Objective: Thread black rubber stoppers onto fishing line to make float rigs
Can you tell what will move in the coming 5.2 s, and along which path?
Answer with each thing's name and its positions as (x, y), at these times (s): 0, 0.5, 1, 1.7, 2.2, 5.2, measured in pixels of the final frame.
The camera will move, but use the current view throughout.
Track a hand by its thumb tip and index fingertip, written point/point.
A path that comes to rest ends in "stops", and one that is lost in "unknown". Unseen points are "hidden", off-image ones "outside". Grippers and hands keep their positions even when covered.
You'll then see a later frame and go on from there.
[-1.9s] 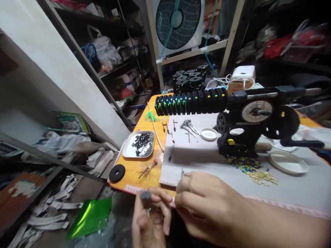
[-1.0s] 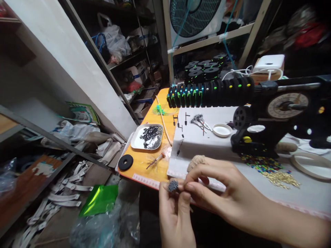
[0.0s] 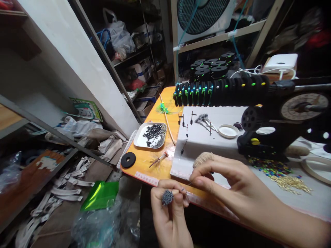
bunch of gray rubber stoppers on wires: (167, 198) (167, 204) (149, 186) (165, 195) (180, 209) (147, 162)
roller of black line spools: (220, 92) (220, 92) (220, 92) (220, 92) (212, 94) (216, 92)
fishing line rig with black connector: hidden hidden (196, 179) (200, 137) (214, 151) (214, 151)
left hand: (175, 192)/(179, 199) (176, 198)/(181, 205) (164, 184)/(164, 189) (189, 197)/(189, 200) (204, 210)/(207, 214) (146, 143)/(150, 144)
right hand: (194, 176)/(193, 187) (200, 189)/(196, 199) (207, 169)/(208, 181) (217, 144)/(199, 147) (196, 74)/(212, 95) unknown

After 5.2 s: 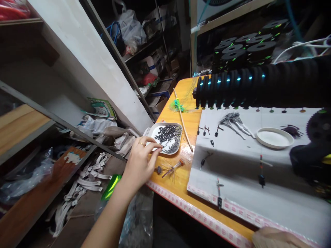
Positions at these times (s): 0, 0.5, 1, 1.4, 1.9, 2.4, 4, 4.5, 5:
left hand: (158, 149)/(162, 150) (165, 145)/(168, 149) (177, 162)/(178, 156) outside/(235, 247) outside outside unknown

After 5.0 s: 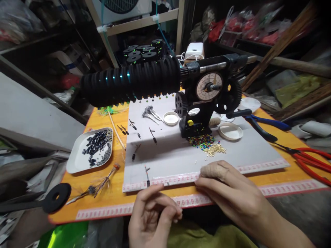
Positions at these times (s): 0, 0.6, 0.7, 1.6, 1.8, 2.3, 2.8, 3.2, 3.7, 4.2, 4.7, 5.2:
tiny gold metal fitting: hidden (171, 203) (171, 204) (175, 215) (176, 214) (176, 210) (176, 206) (174, 207) (176, 192) hidden hidden hidden
left hand: (171, 202)/(162, 189) (172, 214)/(157, 192) (172, 215)/(157, 192) (174, 226)/(163, 217) (175, 231)/(164, 218) (168, 204)/(174, 205) (174, 209)/(163, 197) (177, 216)/(163, 199) (162, 201)/(160, 200) (160, 194)/(153, 197) (173, 192)/(186, 183) (158, 187)/(165, 190)
right hand: (206, 186)/(195, 187) (178, 202)/(172, 198) (178, 203)/(172, 201) (181, 206)/(173, 204) (179, 214)/(176, 223) (200, 232)/outside (181, 198)/(184, 201) (178, 200)/(183, 203) (186, 189)/(177, 186) (193, 194)/(187, 198) (194, 189)/(191, 189) (196, 189)/(171, 187)

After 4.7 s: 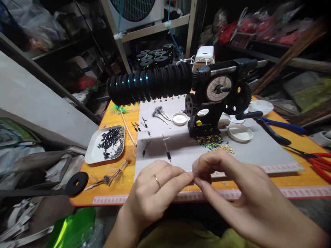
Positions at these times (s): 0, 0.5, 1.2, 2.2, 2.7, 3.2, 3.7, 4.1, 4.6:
left hand: (183, 182)/(196, 174) (169, 177)/(176, 178) (172, 170)/(180, 173) (174, 174)/(180, 179) (171, 170)/(173, 177) (172, 173)/(174, 179) (170, 173)/(174, 178) (169, 174)/(169, 179) (169, 174)/(172, 177)
right hand: (203, 181)/(200, 179) (205, 181)/(183, 175) (196, 184)/(184, 188) (192, 185)/(188, 185) (187, 172)/(180, 168) unknown

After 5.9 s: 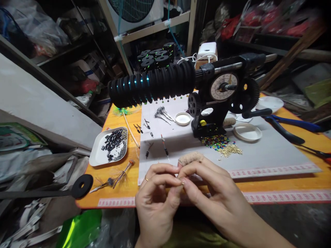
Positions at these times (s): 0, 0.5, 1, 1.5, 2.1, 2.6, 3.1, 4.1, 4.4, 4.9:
left hand: (180, 184)/(181, 187) (179, 184)/(179, 186) (173, 183)/(178, 180) (172, 177)/(177, 178) (180, 173)/(183, 177) (179, 172)/(182, 175) (180, 174)/(182, 176) (145, 41)/(133, 85) (150, 68)/(148, 79) (191, 178)/(192, 179)
right hand: (185, 178)/(182, 186) (193, 182)/(180, 182) (193, 180)/(189, 184) (193, 175)/(190, 177) (199, 172)/(197, 175) (200, 172)/(200, 174) (199, 172)/(199, 174) (203, 174)/(202, 178) stops

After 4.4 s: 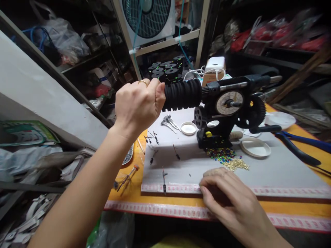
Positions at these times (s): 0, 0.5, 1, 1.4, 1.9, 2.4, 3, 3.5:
roller of black line spools: (167, 96) (158, 95) stops
left hand: (161, 83)/(158, 91) (194, 189)/(195, 190) (186, 183)/(190, 187) (185, 185)/(187, 188) stops
right hand: (207, 185)/(204, 190) (209, 185)/(205, 190) (205, 187)/(202, 189) (203, 188)/(202, 190) (205, 187)/(204, 191) (212, 187)/(210, 189) (214, 188)/(212, 191) (214, 191)/(212, 191)

